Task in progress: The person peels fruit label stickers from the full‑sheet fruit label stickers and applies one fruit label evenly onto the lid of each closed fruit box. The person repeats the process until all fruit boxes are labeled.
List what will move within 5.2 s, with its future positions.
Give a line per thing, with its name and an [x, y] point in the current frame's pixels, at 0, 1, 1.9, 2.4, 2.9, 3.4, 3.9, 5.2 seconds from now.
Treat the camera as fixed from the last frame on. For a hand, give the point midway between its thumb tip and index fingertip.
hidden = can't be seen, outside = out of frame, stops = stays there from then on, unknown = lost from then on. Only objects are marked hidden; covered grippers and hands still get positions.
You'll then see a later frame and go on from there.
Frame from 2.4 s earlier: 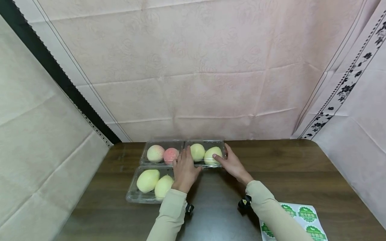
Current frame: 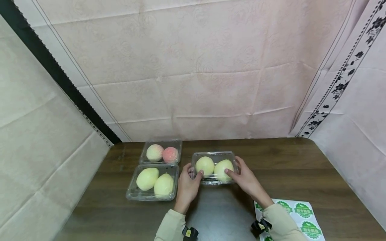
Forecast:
clear plastic box of two yellow pears: [214, 167] [215, 175] [215, 180] [216, 182] [216, 183] [217, 184] [217, 185] [217, 179]
white sheet of green fruit labels: [296, 221] [296, 221] [296, 221] [296, 221] [296, 221] [296, 221] [287, 225] [283, 223]
round green fruit label sticker: hidden hidden hidden hidden [263, 206] [263, 206] [263, 206] [259, 199]
left hand: [195, 167] [195, 175] [195, 181] stops
right hand: [230, 163] [230, 171] [232, 176] [234, 179] [252, 188] [274, 197] [274, 208] [268, 204]

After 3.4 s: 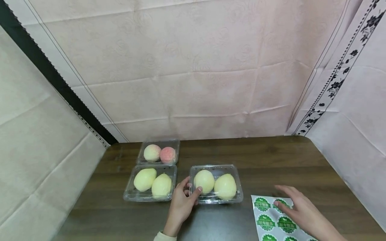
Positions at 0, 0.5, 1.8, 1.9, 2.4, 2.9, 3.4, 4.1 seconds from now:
white sheet of green fruit labels: [286, 222] [286, 223] [281, 221] [281, 221] [271, 212] [252, 204] [242, 200] [238, 201]
round green fruit label sticker: [262, 204] [262, 204] [257, 198] [256, 198] [247, 192] [233, 187] [224, 183] [220, 184]
left hand: [194, 183] [195, 182] [194, 182] [194, 182] [195, 181] [213, 181] [227, 187] [222, 188]
right hand: [272, 195] [271, 206] [266, 203] [264, 202] [256, 195] [242, 189] [234, 185] [232, 185]

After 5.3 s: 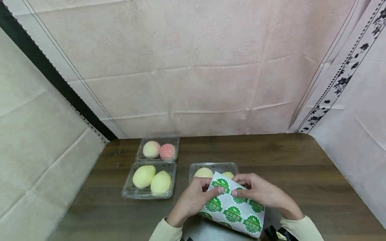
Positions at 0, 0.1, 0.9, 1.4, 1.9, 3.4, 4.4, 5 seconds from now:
white sheet of green fruit labels: [233, 208] [234, 208] [237, 211] [238, 214] stops
left hand: [223, 191] [222, 192] [219, 189] [223, 195] [225, 197] [222, 198] [219, 196] [216, 195]

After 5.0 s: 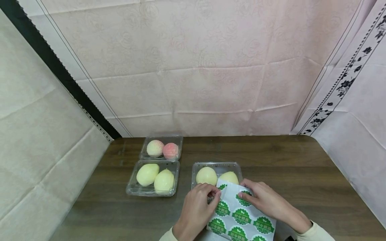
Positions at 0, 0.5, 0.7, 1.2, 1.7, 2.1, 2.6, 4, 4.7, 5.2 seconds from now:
white sheet of green fruit labels: [242, 214] [244, 213] [245, 212] [250, 212] [259, 211] [274, 211] [275, 206] [275, 202] stops
round green fruit label sticker: [221, 187] [221, 188] [222, 187] [223, 188] [222, 186] [220, 183] [219, 179] [223, 173] [223, 167] [224, 171]
left hand: [218, 194] [217, 193] [218, 193] [216, 191] [213, 188] [210, 184] [210, 181] [212, 180] [221, 180] [214, 174]
right hand: [235, 194] [236, 192] [238, 192] [241, 193] [251, 192] [265, 191] [263, 187] [215, 185] [221, 181] [227, 179]

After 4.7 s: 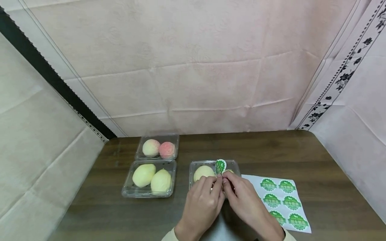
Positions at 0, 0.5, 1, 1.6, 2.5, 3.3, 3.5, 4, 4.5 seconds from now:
round green fruit label sticker: [221, 167] [222, 171] [218, 175] [218, 174] stops
left hand: [219, 180] [211, 174] [207, 174] [209, 177] [203, 178] [203, 178] [203, 178] [205, 175] [206, 174]

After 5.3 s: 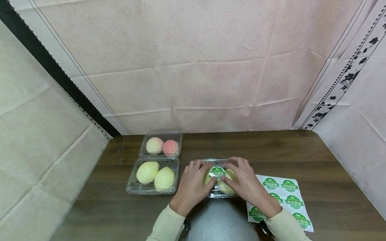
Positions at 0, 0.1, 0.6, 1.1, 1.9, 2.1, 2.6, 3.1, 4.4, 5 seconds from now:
left hand: [213, 172] [213, 170] [203, 160] [201, 160] [207, 170] [214, 182] [222, 188] [222, 180] [198, 170] [196, 174]
right hand: [220, 172] [221, 169] [226, 161] [226, 161] [226, 170] [221, 178] [213, 181] [212, 174] [239, 166] [237, 173]

